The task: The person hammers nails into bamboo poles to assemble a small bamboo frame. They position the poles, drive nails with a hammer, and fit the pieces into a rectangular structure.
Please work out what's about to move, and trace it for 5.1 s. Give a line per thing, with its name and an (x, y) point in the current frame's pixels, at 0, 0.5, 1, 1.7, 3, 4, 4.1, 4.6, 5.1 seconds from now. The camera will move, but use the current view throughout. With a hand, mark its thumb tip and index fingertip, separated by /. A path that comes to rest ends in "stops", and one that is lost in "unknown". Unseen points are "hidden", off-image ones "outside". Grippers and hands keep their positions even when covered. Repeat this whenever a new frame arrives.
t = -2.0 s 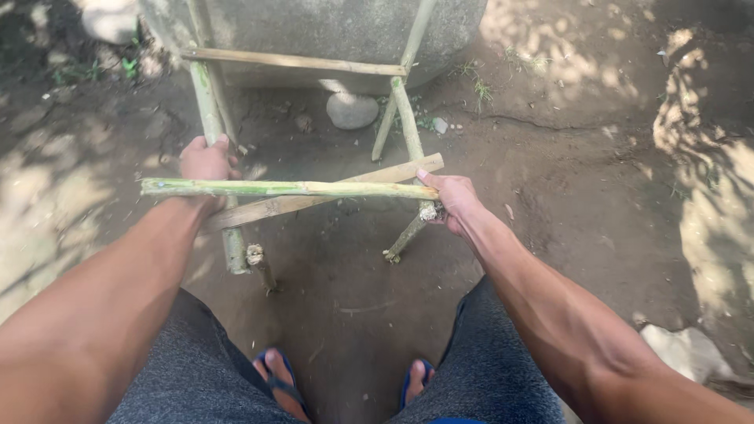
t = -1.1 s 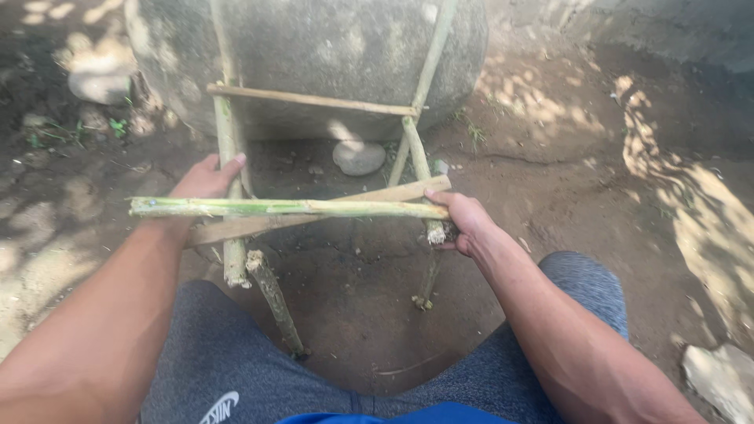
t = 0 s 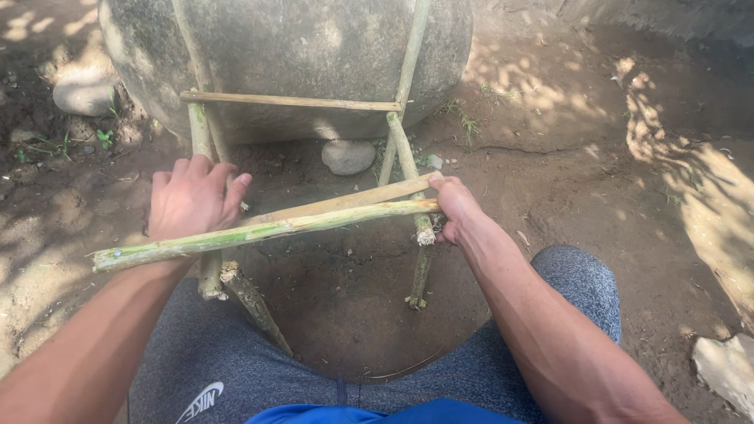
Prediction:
peeled green-yellow crossbar pole: (266, 231) (278, 236) (299, 223) (312, 211) (313, 216) stops
flat bamboo slat: (309, 211) (304, 205) (304, 191) (314, 171) (319, 191) (322, 192) (321, 192) (314, 198) (313, 192)
left hand: (246, 180)/(229, 177) (299, 261)/(304, 202) (277, 292)/(285, 254) (244, 273)/(182, 243) (187, 245)/(179, 224) (191, 249)/(182, 232) (192, 248)/(185, 236) (196, 251)/(195, 233) (174, 231)/(155, 216)
right hand: (435, 180)/(431, 184) (444, 179)/(439, 181) (450, 178)/(440, 184) (452, 177)/(443, 186) (452, 179)/(441, 188) (453, 179)/(443, 190) (452, 179)/(442, 189) (452, 179)/(441, 189) (444, 180)/(432, 191)

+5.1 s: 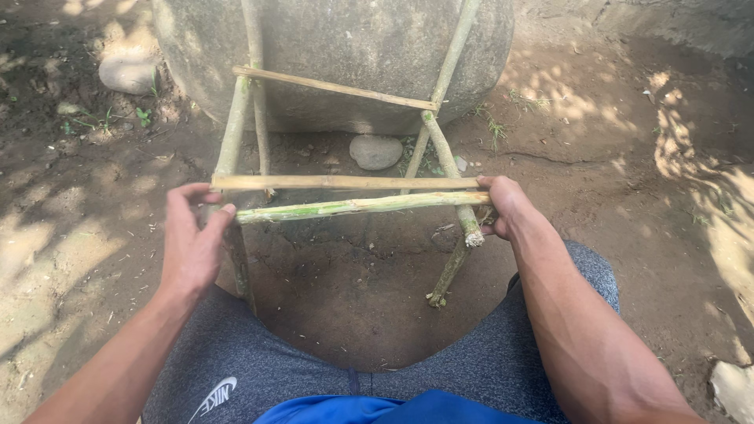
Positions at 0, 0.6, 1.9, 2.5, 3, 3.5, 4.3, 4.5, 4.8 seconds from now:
bamboo chair frame: (342, 141) (345, 147) (393, 141) (400, 127) (406, 133) stops
peeled green-yellow crossbar pole: (353, 206) (353, 209) (368, 207) (363, 200) (370, 203) (365, 200) (372, 207) (367, 209) (374, 208)
flat bamboo slat: (350, 183) (360, 198) (456, 183) (462, 183) (467, 191) (468, 184) (472, 190) (475, 189) (484, 162)
left hand: (227, 208)/(208, 193) (404, 210)/(405, 177) (460, 207)/(439, 165) (483, 196)/(458, 191) (456, 177)/(446, 190) (457, 183)/(458, 190) (464, 183)/(464, 191) (463, 184)/(464, 191) (473, 186)/(472, 191)
right hand: (481, 178)/(468, 188) (484, 178)/(470, 186) (475, 168)/(457, 185) (468, 175)/(458, 189) (470, 179)/(457, 195) (476, 178)/(463, 193) (473, 182)/(476, 197) (480, 176)/(486, 185) (504, 145)/(499, 160)

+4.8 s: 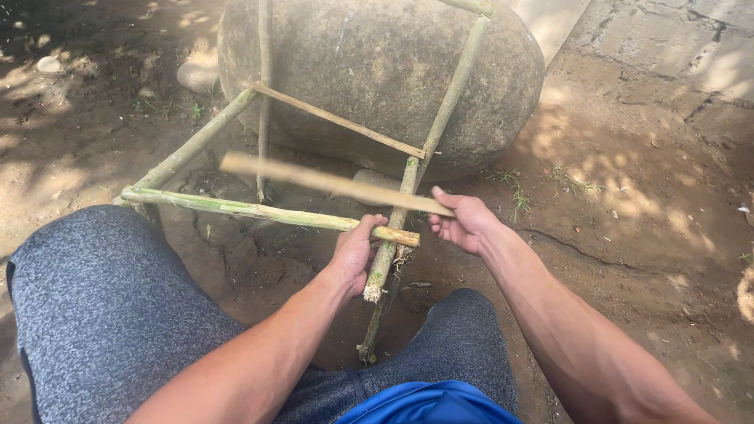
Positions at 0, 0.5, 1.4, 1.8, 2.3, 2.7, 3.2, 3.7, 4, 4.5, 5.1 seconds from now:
bamboo chair frame: (320, 155) (319, 152) (322, 156) (317, 153) (318, 152) (319, 153) (327, 155) (337, 151) (316, 145) (295, 139) (297, 137)
peeled green-yellow crossbar pole: (271, 213) (269, 212) (275, 210) (274, 208) (275, 203) (271, 211) (286, 216) (294, 214) (273, 210) (257, 203) (253, 200)
flat bamboo slat: (339, 185) (421, 153) (484, 193) (451, 211) (441, 208) stops
left hand: (381, 217)/(391, 225) (382, 218)/(394, 221) (380, 219)/(392, 223) (374, 216)/(388, 221) (374, 213)/(389, 224) (372, 214)/(387, 229) (389, 246)/(395, 258) (389, 249)/(389, 240) (389, 233)/(391, 228) (394, 208)/(404, 215) (395, 207)/(419, 226)
right hand: (438, 187)/(432, 202) (483, 212)/(470, 223) (441, 269)/(447, 260) (437, 284)/(437, 276) (433, 247)/(421, 255) (414, 211)/(391, 225) (415, 231)/(394, 239) (425, 237)/(400, 238) (432, 231)/(402, 234) (431, 232)/(408, 223) (430, 233)/(408, 223)

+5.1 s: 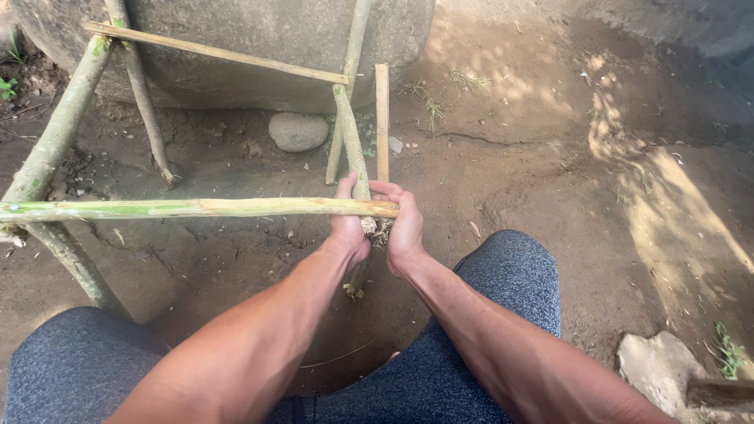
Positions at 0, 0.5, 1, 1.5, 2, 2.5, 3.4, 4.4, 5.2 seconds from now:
bamboo chair frame: (218, 112) (208, 108) (228, 113) (240, 123) (241, 123) (250, 106) stops
peeled green-yellow crossbar pole: (198, 208) (197, 213) (219, 207) (238, 218) (241, 220) (229, 208) stops
left hand: (354, 171)/(383, 186) (350, 182)/(370, 188) (359, 177)/(383, 185) (303, 211)/(320, 203) (194, 234)/(215, 216) (140, 207)/(167, 213) (268, 209)/(272, 197) (278, 242)/(288, 244) (227, 237)/(231, 230)
right hand: (401, 191)/(372, 185) (403, 193)/(373, 184) (412, 180)/(379, 182) (399, 176)/(379, 184) (380, 193)/(370, 193) (393, 173)/(393, 170) (356, 158)/(361, 169) (303, 263)/(298, 262) (270, 244)/(264, 247)

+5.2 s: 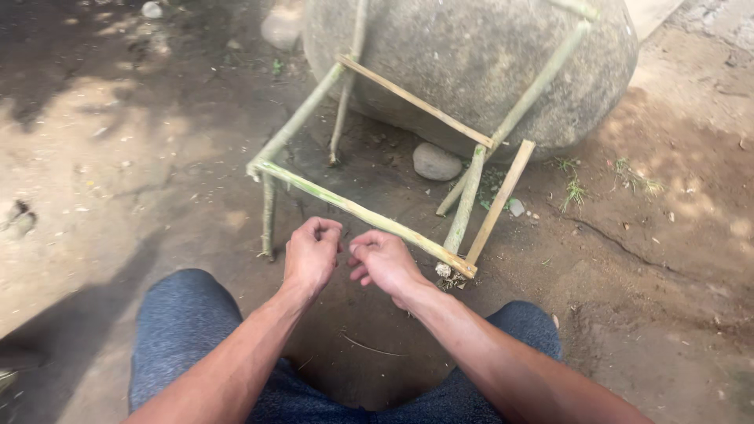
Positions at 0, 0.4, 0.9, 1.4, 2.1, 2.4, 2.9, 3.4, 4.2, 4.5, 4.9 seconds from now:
left hand: (333, 232)/(338, 228) (167, 190)/(162, 162) unknown
right hand: (355, 248)/(352, 246) (281, 186)/(296, 171) outside unknown

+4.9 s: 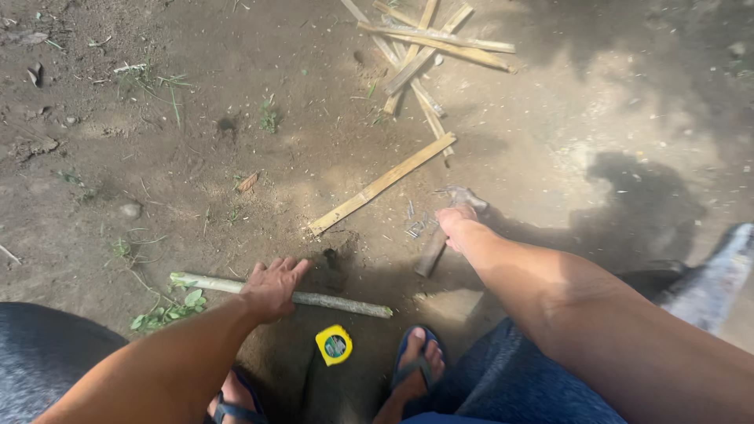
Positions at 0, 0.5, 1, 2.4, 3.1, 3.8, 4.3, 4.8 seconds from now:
short green pole: (282, 294) (319, 235) (357, 221) (369, 231) (371, 227) (377, 241) (425, 231) (442, 235)
claw hammer: (442, 236) (445, 226) (441, 229) (408, 262) stops
small bunch of nails: (417, 224) (417, 224) (417, 224) (417, 224) (387, 227) hidden hidden (414, 220)
left hand: (288, 303)/(305, 260) (318, 247)/(310, 235) (370, 207)/(366, 212) (378, 215)/(382, 213) (390, 222)/(384, 224) (390, 235)/(384, 234) (393, 209)/(393, 208) (370, 214)/(356, 206)
right hand: (437, 213)/(446, 215) (438, 209)/(444, 214) (430, 213)/(438, 214) (426, 221)/(430, 221) (395, 222)/(387, 222) (418, 228)/(417, 231) (427, 212)/(429, 217) (412, 229)/(427, 216)

